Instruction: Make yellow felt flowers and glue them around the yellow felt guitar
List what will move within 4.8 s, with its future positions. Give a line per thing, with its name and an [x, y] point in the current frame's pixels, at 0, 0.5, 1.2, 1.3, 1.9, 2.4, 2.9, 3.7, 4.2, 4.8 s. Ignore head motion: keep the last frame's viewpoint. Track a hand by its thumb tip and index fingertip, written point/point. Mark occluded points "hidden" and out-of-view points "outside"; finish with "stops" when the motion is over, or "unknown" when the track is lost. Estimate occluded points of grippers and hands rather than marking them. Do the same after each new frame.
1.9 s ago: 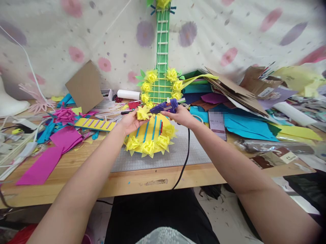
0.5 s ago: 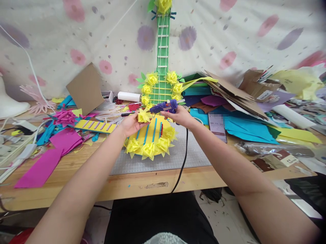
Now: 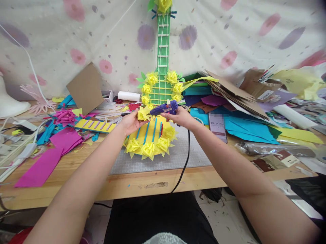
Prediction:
purple glue gun: [167, 108] [167, 108] [167, 106] [170, 105] [183, 105] [188, 114] [191, 112] stops
yellow felt flower: [144, 114] [144, 113] [145, 115] [145, 115] [149, 115] [150, 113] [170, 114] [169, 120] [169, 122] [167, 123]
left hand: [140, 109]/[147, 108] [140, 108]/[148, 108] [141, 109]/[148, 108] [141, 109]/[148, 109] [144, 109]/[150, 108] [146, 110]/[151, 108] [171, 118]/[174, 106] [169, 124]/[176, 112] [168, 125]/[175, 114] [164, 114]/[167, 111]
right hand: [161, 114]/[163, 115] [161, 113]/[164, 116] [162, 112]/[165, 116] [162, 112]/[166, 116] [177, 106]/[178, 115] [190, 114]/[186, 120] stops

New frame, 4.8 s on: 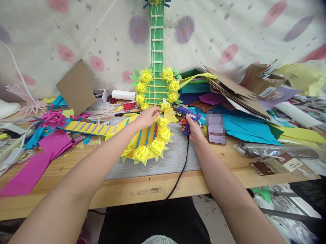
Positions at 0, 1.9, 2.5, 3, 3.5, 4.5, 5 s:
purple glue gun: [187, 114] [181, 120] [180, 123] [179, 126] stops
white string: hidden [131, 107] [110, 123] [104, 121] [95, 118] [123, 107] [138, 90]
left hand: [159, 115]/[162, 111] [130, 111]/[133, 105] [117, 120]/[116, 123] unknown
right hand: [186, 114]/[183, 120] [176, 122]/[179, 123] [176, 124]/[183, 121] [184, 120]/[195, 109] [201, 99]/[203, 99] [235, 70]/[235, 75] [186, 63]/[188, 75]

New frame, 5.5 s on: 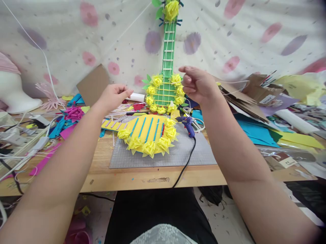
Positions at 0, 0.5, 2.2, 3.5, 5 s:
white string: [150, 87] [166, 69] [125, 104] [125, 114] [124, 126]
left hand: [134, 91]/[129, 97] [152, 85]/[154, 95] [106, 98]/[98, 88] [104, 108]/[98, 113] [95, 118]/[87, 119]
right hand: [185, 67]/[186, 68] [202, 36]/[195, 38] [162, 89]/[164, 95] [175, 123]/[172, 119] [166, 136]/[164, 129]

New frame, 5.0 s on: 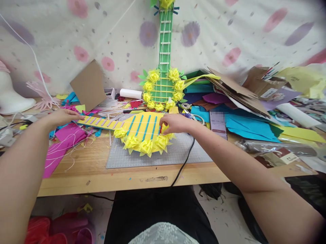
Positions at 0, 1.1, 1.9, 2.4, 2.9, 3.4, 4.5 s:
white string: [120, 125] [122, 124] [126, 118] [111, 129] stops
left hand: [89, 118]/[81, 119] [87, 120]/[80, 120] [118, 109]/[110, 99] [159, 113]/[158, 118] [155, 129]/[154, 129] [154, 134]/[152, 133] [155, 135]/[153, 132]
right hand: [164, 134]/[162, 128] [174, 120]/[174, 119] [154, 122]/[152, 119] [160, 117]/[160, 115] [166, 122]/[162, 123] [163, 129]/[161, 130] [163, 133]/[162, 131]

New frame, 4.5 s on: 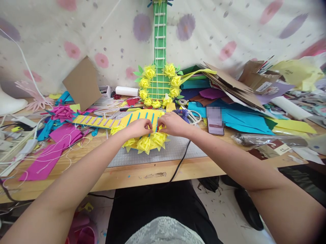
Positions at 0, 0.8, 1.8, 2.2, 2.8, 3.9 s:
white string: [107, 130] [107, 129] [106, 129] [103, 127] [103, 126] [115, 112]
left hand: [152, 132]/[150, 130] [149, 132]/[146, 128] [145, 127]/[144, 124] [143, 124]/[144, 125] [140, 120]/[143, 121] unknown
right hand: [160, 130]/[160, 128] [159, 131]/[160, 127] [153, 124]/[153, 125] [151, 125]/[145, 130] [149, 124]/[140, 128] [151, 115]/[141, 119]

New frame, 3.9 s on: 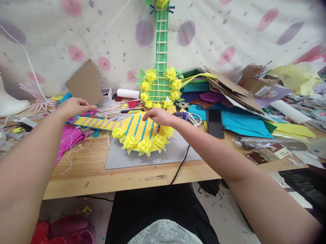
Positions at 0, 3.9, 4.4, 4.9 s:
white string: [117, 114] [141, 101] [117, 115] [120, 117]
right hand: [152, 117]/[143, 121] [171, 100]/[169, 102] [157, 108]/[157, 110] [158, 110]/[158, 111]

